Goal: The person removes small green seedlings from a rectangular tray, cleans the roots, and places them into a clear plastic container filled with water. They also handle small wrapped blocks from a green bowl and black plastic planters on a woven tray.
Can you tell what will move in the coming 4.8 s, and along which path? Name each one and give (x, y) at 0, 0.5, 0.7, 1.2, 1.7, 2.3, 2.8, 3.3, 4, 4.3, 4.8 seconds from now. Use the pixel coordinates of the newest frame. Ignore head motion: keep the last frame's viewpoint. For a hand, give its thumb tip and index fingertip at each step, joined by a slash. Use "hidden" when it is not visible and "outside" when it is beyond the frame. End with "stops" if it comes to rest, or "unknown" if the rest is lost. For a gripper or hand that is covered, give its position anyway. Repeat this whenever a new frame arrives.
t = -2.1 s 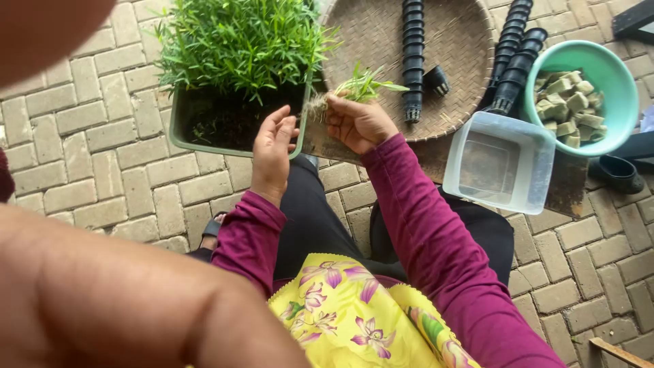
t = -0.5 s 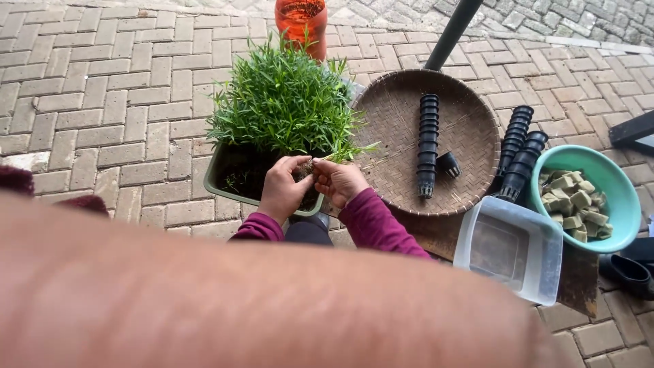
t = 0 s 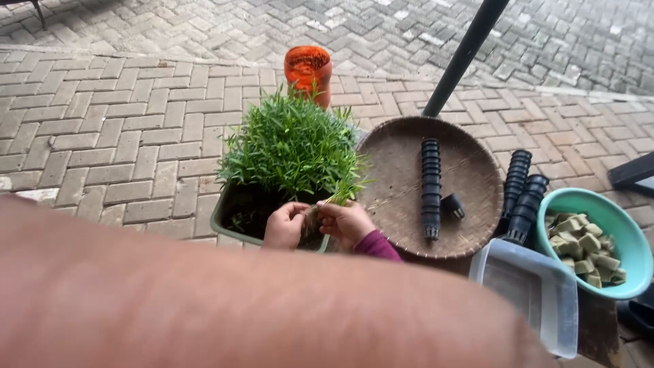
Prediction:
small bunch of green seedlings: (337, 199) (344, 196) (336, 205) (312, 194) (287, 182) (283, 182) (286, 188) stops
left hand: (302, 214)/(308, 209) (308, 212)/(304, 208) (294, 216)/(291, 198) (302, 190)/(300, 180) (305, 186)/(308, 184) (299, 186)/(303, 184) (303, 193)/(308, 192) (303, 192)/(305, 190) (299, 194)/(303, 193) (298, 191)/(301, 189) (302, 195)/(304, 191)
right hand: (320, 203)/(322, 204) (326, 199)/(330, 204) (334, 194)/(333, 199) (326, 185)/(326, 188) (318, 186)/(316, 184) (315, 196)/(316, 193) (308, 197)/(310, 192) (310, 201)/(310, 195) (306, 202)/(310, 199) (307, 209)/(311, 202) (310, 203)/(313, 196)

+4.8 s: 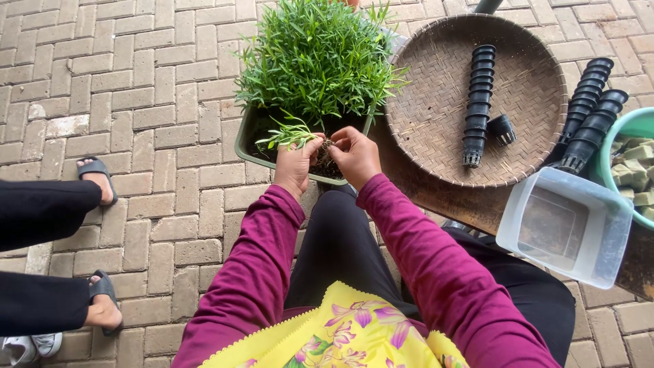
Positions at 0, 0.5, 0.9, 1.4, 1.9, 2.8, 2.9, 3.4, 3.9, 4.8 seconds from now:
small bunch of green seedlings: (298, 137) (299, 132) (300, 134) (317, 138) (305, 139) (302, 142) (304, 143) (321, 136) (361, 133) (484, 191)
left hand: (320, 140)/(322, 136) (319, 138)/(322, 139) (319, 137)/(319, 136) (332, 155)/(327, 151) (326, 143)/(324, 144) (322, 146)/(322, 144) (326, 149)/(325, 145) (334, 156)/(332, 152) (327, 157)/(332, 153) (384, 221)/(384, 208)
right hand: (329, 149)/(332, 141) (331, 153)/(335, 149) (331, 150)/(333, 135) (330, 147)/(332, 138) (324, 153)/(330, 144) (329, 156)/(334, 143) (330, 158)/(334, 145) (333, 154)/(337, 143) (352, 148)/(352, 146) (471, 207)/(470, 208)

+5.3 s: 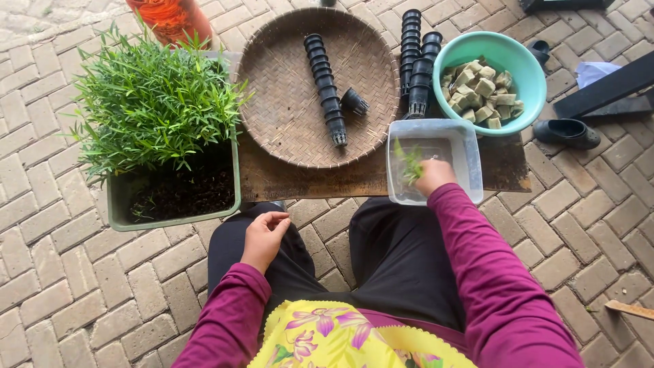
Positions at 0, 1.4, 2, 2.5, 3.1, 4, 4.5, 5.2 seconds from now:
small bunch of green seedlings: (411, 167) (450, 149) (410, 175) (426, 159) (441, 154) (434, 155) (431, 149) (429, 169)
left hand: (288, 220)/(287, 216) (287, 217)/(286, 214) (292, 222)/(291, 216) (289, 221)/(288, 216) (286, 221)/(286, 217) (288, 222)/(289, 218) (310, 214)/(310, 210) (405, 175)/(405, 171)
right hand: (418, 173)/(421, 165) (436, 156)/(441, 151) (416, 184)/(418, 176) (418, 178)/(423, 173) (423, 164)/(426, 160) (420, 166)/(422, 160) (419, 155)/(421, 150) (412, 173)/(417, 163)

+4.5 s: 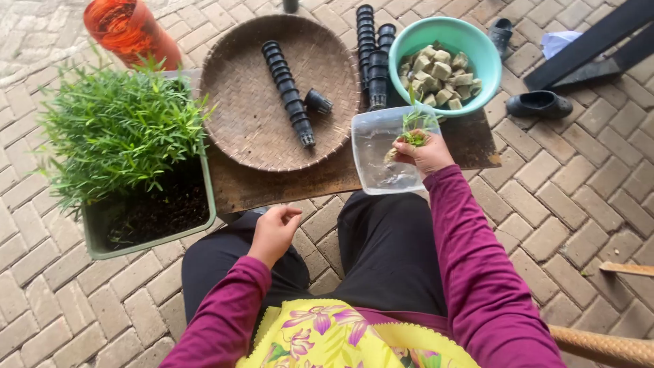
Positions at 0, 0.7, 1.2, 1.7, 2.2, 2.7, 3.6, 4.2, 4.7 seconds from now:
small bunch of green seedlings: (411, 138) (410, 158) (406, 170) (408, 170) (401, 167) (400, 170) (398, 172) (391, 167) (390, 167)
left hand: (297, 217)/(297, 213) (386, 167)/(387, 163) (387, 174)/(388, 170) (379, 175)/(377, 176) (376, 185)/(380, 175) (379, 179)/(379, 183) (381, 185)/(380, 188) stops
right hand: (399, 145)/(401, 140) (392, 164)/(397, 153) (393, 172)/(395, 167) (397, 170)/(396, 166) (397, 172)/(396, 167) (392, 176)/(392, 172) (392, 176)/(397, 164) (391, 183)/(400, 161) (387, 183)/(395, 164)

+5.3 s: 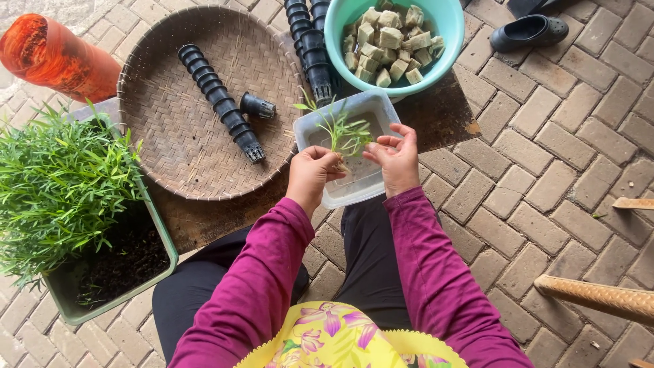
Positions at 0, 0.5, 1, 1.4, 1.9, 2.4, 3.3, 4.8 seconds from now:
small bunch of green seedlings: (340, 138) (362, 148) (355, 153) (355, 141) (358, 132) (358, 124) (380, 125) (360, 141)
left hand: (338, 156)/(335, 157) (348, 171)/(342, 171) (347, 175)/(343, 166) (338, 157)/(332, 167) (346, 31)/(347, 32) (353, 18)/(354, 15) (325, 139)/(326, 125) (333, 149)/(330, 147)
right hand: (369, 147)/(390, 124) (354, 158)/(349, 156) (345, 161)/(350, 163) (364, 148)/(365, 141) (354, 134)/(362, 131) (352, 126)/(360, 120) (365, 131)/(367, 127) (339, 154)/(344, 149)

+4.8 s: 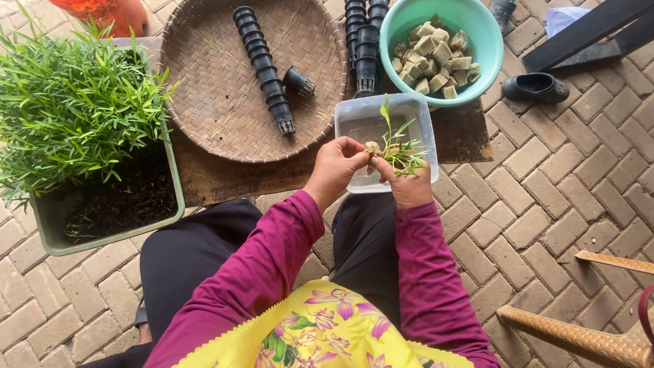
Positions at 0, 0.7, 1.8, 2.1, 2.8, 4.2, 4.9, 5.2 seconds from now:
small bunch of green seedlings: (399, 153) (395, 149) (382, 145) (393, 143) (393, 140) (415, 135) (419, 132) (423, 124)
beige rockwool block: (372, 150) (370, 161) (358, 156) (366, 156) (379, 157) (394, 145) (400, 142) (405, 136)
left hand: (368, 154)/(364, 151) (367, 157)/(366, 157) (370, 158)/(363, 150) (375, 157)/(371, 151) (378, 157)/(371, 136) (303, 135)/(302, 122) (166, 127)/(161, 127) (151, 126)/(147, 129)
right hand: (375, 159)/(380, 156) (377, 160)/(380, 158) (371, 155)/(374, 146) (383, 150)/(383, 143) (395, 151)/(401, 135) (400, 145)/(405, 135) (409, 141)/(413, 132) (414, 133)/(417, 124)

